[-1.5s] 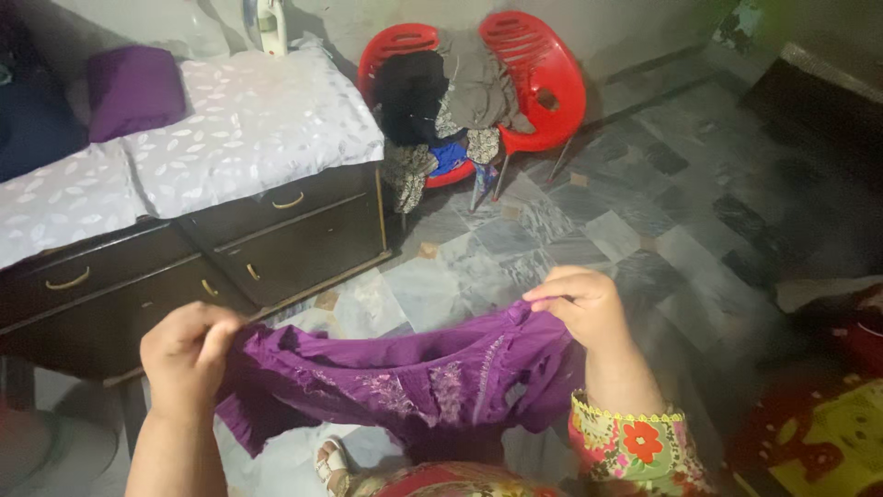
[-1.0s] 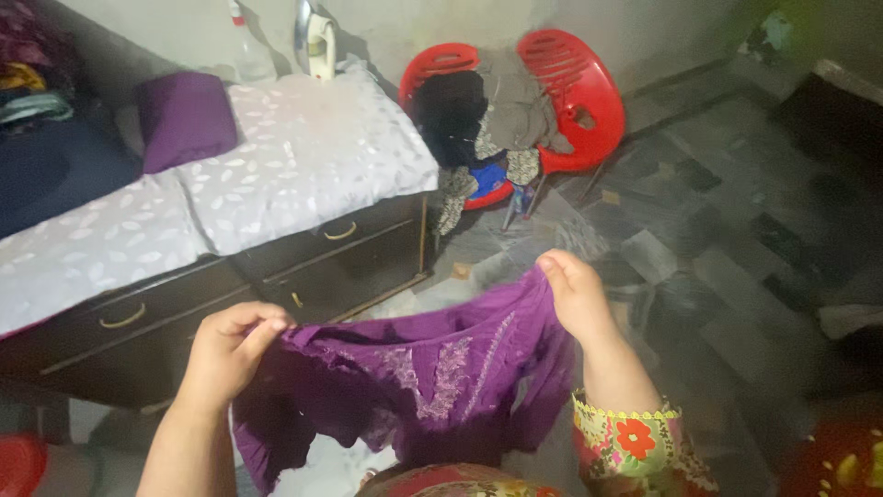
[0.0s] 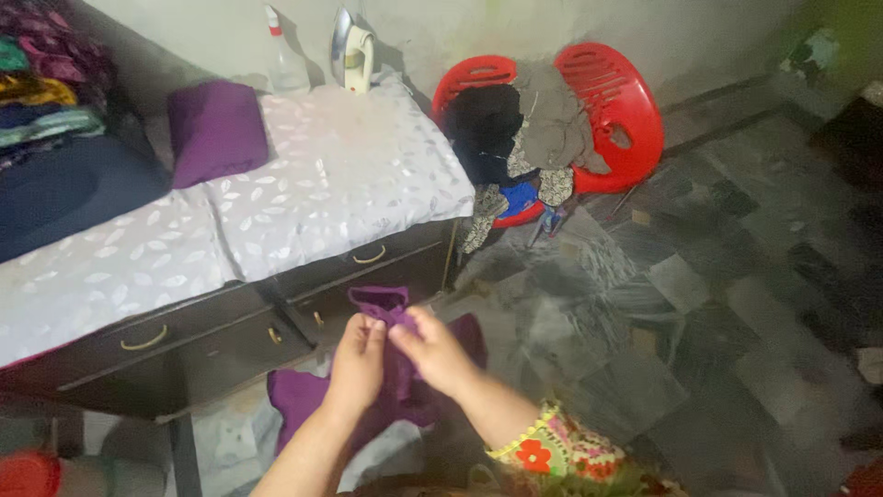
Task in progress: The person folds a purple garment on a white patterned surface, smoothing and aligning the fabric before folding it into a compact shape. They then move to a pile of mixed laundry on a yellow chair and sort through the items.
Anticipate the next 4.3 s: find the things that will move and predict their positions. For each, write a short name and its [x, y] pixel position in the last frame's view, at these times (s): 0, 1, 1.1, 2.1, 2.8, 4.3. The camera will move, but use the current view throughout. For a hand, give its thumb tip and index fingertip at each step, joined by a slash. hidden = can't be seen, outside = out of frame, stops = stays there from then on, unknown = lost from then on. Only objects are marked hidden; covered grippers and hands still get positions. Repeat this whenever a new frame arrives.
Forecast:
purple embroidered shirt: [393, 380] [509, 374] [518, 375] [423, 333] [352, 314] [417, 311]
left hand: [379, 324]/[381, 332] [509, 307]/[514, 291] [515, 310]/[517, 294] [353, 243]/[342, 242] [347, 205]/[332, 206] [327, 299]/[325, 286]
right hand: [399, 327]/[400, 311] [511, 347]/[515, 300] [517, 351]/[524, 309] [521, 296]/[519, 286] [382, 348]/[393, 330] [593, 208]/[580, 203]

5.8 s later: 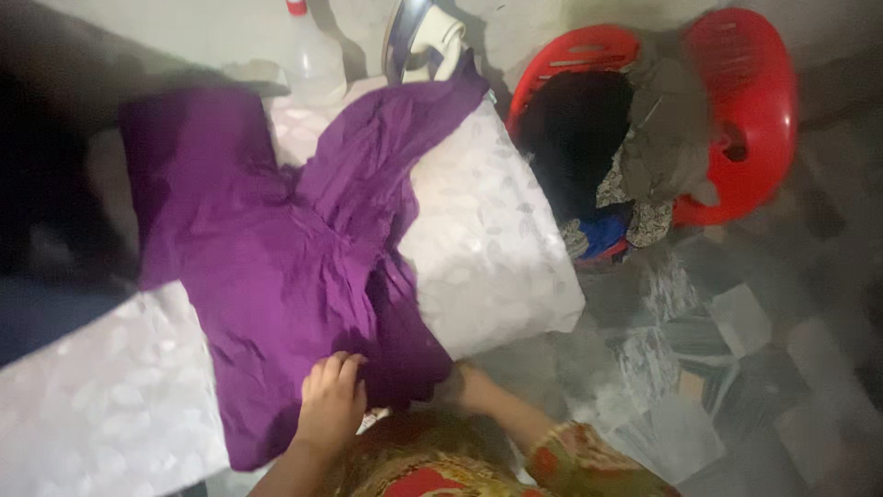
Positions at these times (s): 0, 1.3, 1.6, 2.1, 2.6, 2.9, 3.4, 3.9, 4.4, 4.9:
purple embroidered shirt: [310, 276] [309, 305] [314, 311] [317, 332] [345, 390] [382, 481] [417, 483] [428, 487] outside outside
left hand: [363, 384]/[360, 360] [386, 409]/[379, 413] [390, 471]/[384, 472] outside/[389, 483] outside outside outside outside outside outside
right hand: [444, 393]/[438, 381] [402, 421]/[406, 385] [397, 430]/[401, 401] outside/[426, 479] outside outside outside outside outside outside

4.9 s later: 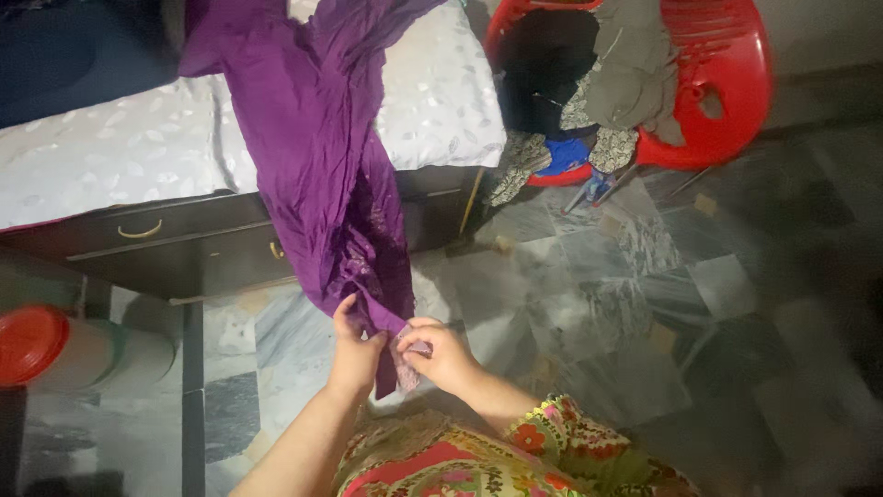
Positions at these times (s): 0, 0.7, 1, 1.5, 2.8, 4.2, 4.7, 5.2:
purple embroidered shirt: [320, 179] [327, 167] [324, 166] [326, 183] [252, 235] [239, 231] [236, 235] [232, 241]
left hand: [386, 338]/[360, 297] [396, 340]/[377, 295] [389, 342]/[381, 307] [393, 359]/[398, 344] [234, 438]/[242, 419] [270, 432]/[290, 429] [260, 460]/[266, 438] [283, 485]/[289, 454]
right hand: [408, 358]/[404, 349] [410, 363]/[404, 345] [409, 357]/[404, 342] [396, 360]/[401, 337] [350, 420]/[337, 409] [281, 450]/[291, 423] [302, 433]/[303, 424] [279, 488]/[304, 459]

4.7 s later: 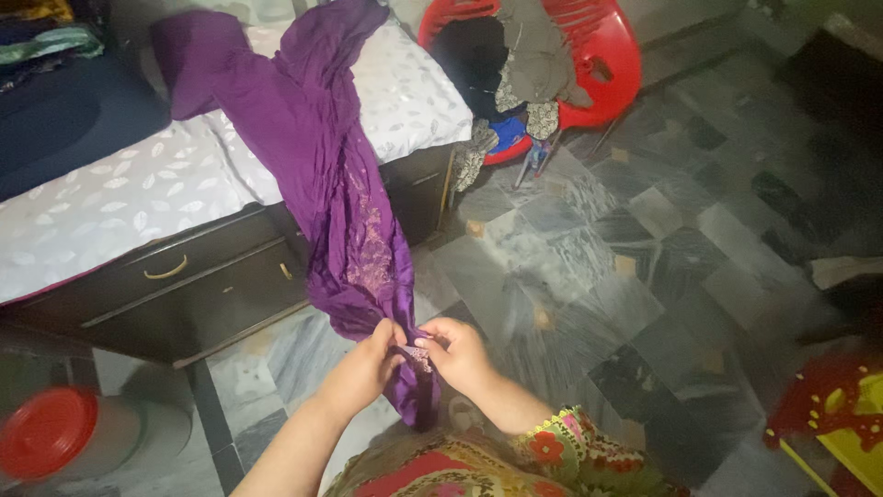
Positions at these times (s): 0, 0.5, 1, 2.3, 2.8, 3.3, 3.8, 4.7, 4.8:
purple embroidered shirt: [331, 191] [338, 188] [349, 184] [459, 130] [460, 99] outside [340, 102] [318, 92] [312, 90]
left hand: [400, 362]/[401, 342] [431, 365]/[429, 340] [407, 328]/[418, 304] [407, 132]/[427, 112] [332, 104]/[317, 90] [209, 39]/[160, 2] [317, 175]/[293, 169] [247, 171]/[233, 163] [252, 181]/[237, 173]
right hand: [419, 343]/[417, 336] [424, 378]/[434, 351] [499, 346]/[497, 333] [721, 103]/[718, 92] [731, 73]/[731, 56] outside [517, 56]/[514, 45] [250, 121]/[251, 133] [232, 116]/[234, 121]

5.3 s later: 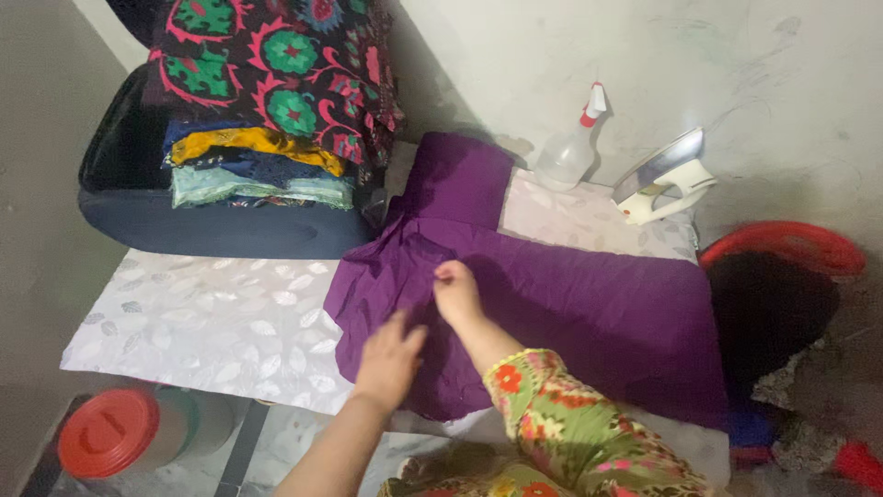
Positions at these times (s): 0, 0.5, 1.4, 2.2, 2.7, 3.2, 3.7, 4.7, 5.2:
purple embroidered shirt: [524, 318] [513, 301] [525, 322] [559, 319] [561, 322] [554, 337] [578, 328] [646, 332] [663, 329]
folded purple cloth: [458, 181] [458, 181] [458, 181] [458, 181] [458, 181] [458, 181] [458, 181] [458, 181] [458, 199]
left hand: [411, 357]/[412, 327] [301, 395]/[248, 373] [393, 333]/[367, 290] [622, 400]/[635, 394] [488, 382]/[459, 340] [464, 414]/[451, 397] [530, 341]/[500, 306] [606, 425]/[623, 393] [420, 246]/[423, 252]
right hand: [433, 279]/[433, 270] [402, 246]/[402, 234] [623, 346]/[667, 320] [643, 350]/[637, 334] [684, 320]/[689, 316] [696, 342]/[714, 313] [571, 370]/[557, 327] [681, 336]/[716, 294] [593, 328]/[610, 291]

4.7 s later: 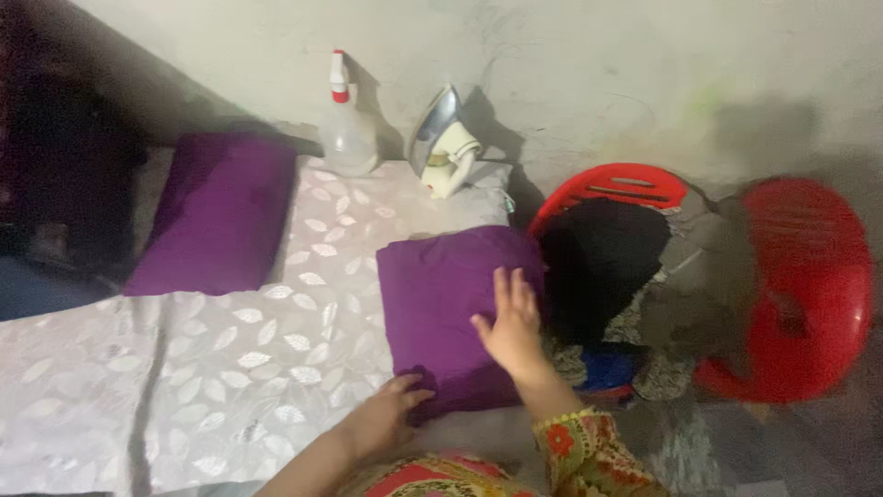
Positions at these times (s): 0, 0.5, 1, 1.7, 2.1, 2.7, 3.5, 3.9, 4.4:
purple embroidered shirt: [458, 318] [474, 311] [474, 311] [511, 245] [508, 250] [402, 314] [382, 322] [398, 307] [400, 317]
folded purple cloth: [218, 214] [219, 209] [230, 243] [458, 320] [465, 328] [242, 335] [211, 330] stops
left hand: [405, 431]/[426, 390] [209, 267]/[227, 271] [243, 305]/[258, 286] [414, 329]/[399, 312] [430, 319]/[415, 309] [185, 343]/[176, 317] [281, 361]/[287, 332] [354, 395]/[364, 355] [334, 393]/[354, 356]
right hand: [476, 320]/[504, 269] [380, 330]/[394, 286] [302, 263]/[295, 265] [516, 348]/[531, 311] [546, 355]/[536, 320] [406, 419]/[381, 371] [525, 350]/[525, 349] [511, 320]/[525, 317] [547, 341]/[550, 336]

